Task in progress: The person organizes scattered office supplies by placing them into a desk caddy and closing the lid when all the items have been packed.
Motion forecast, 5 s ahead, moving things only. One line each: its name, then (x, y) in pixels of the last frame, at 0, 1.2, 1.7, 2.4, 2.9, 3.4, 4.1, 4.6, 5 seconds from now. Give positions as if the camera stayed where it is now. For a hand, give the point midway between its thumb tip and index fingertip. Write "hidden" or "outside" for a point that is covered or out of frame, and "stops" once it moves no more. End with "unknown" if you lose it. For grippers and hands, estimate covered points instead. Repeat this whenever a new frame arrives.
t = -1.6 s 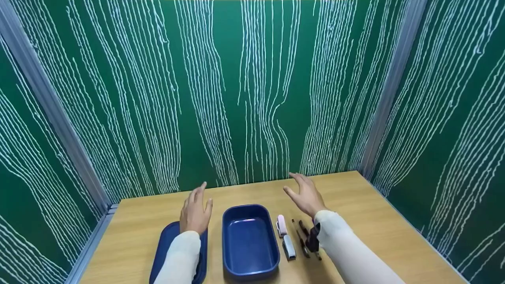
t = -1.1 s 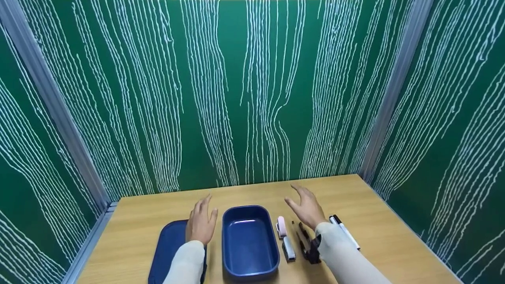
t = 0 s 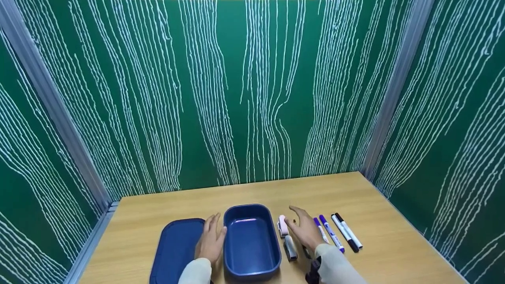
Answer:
left hand: (234, 217) (235, 227) stops
right hand: (297, 210) (295, 236) (295, 236) (295, 244) stops

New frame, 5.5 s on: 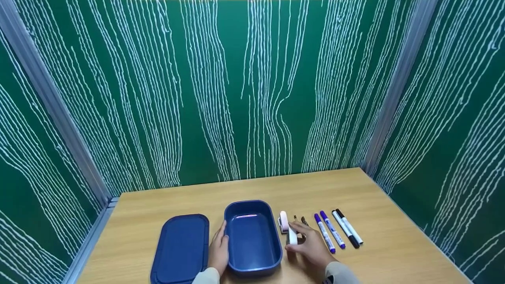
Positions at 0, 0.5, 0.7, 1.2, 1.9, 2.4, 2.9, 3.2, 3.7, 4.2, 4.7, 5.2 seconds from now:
small white stapler: (293, 237) (294, 234) (292, 233) (290, 232) (283, 232) (277, 235) (273, 234) (269, 234) (264, 234) (257, 236) (250, 240) (245, 242)
right hand: (297, 233) (298, 230) (297, 229) (294, 228) (288, 229) (281, 229) (276, 229) (272, 230) (267, 230) (261, 232) (254, 237) (248, 239)

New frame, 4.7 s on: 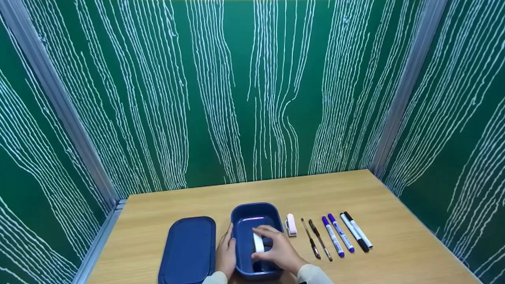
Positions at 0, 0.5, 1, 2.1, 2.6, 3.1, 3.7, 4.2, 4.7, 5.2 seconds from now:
small white stapler: (258, 243) (253, 246) (250, 251) (248, 255) stops
right hand: (262, 240) (256, 242) (254, 248) (253, 253) (252, 256) (254, 257) (252, 256) (249, 243) (274, 204) (300, 203)

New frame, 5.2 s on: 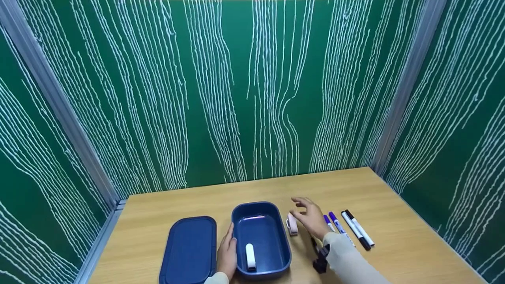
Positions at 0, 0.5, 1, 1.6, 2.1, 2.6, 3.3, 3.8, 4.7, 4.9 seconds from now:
right hand: (301, 202) (300, 214) (298, 221) (300, 222) (299, 222) (298, 221) (298, 221) (299, 221) (300, 218) (301, 217)

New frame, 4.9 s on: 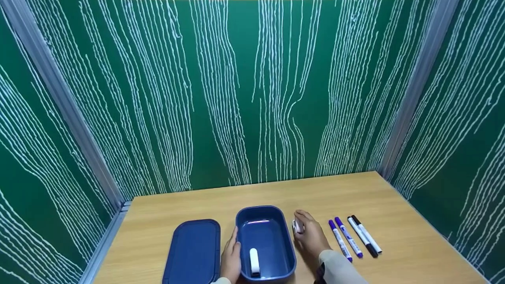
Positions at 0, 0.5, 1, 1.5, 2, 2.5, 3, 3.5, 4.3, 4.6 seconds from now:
small pink stapler: (297, 226) (296, 222) (295, 217) (292, 216) (287, 214) (280, 213) (273, 214) (270, 215) (263, 216) (262, 218)
right hand: (306, 221) (304, 217) (303, 213) (299, 211) (295, 210) (287, 209) (281, 209) (278, 210) (271, 212) (269, 213)

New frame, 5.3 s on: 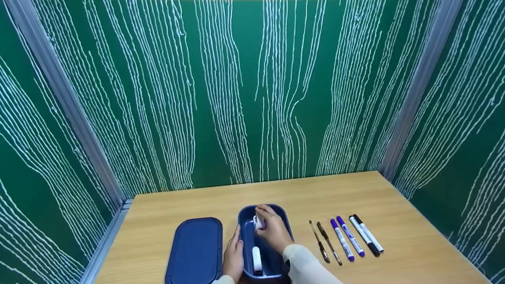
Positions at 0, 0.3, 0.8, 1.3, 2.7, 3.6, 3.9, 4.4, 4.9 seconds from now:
small pink stapler: (259, 222) (257, 224) (256, 227) (254, 231) stops
right hand: (266, 216) (264, 218) (263, 221) (262, 224) (260, 229) (259, 230) (258, 226) (260, 211) (288, 202)

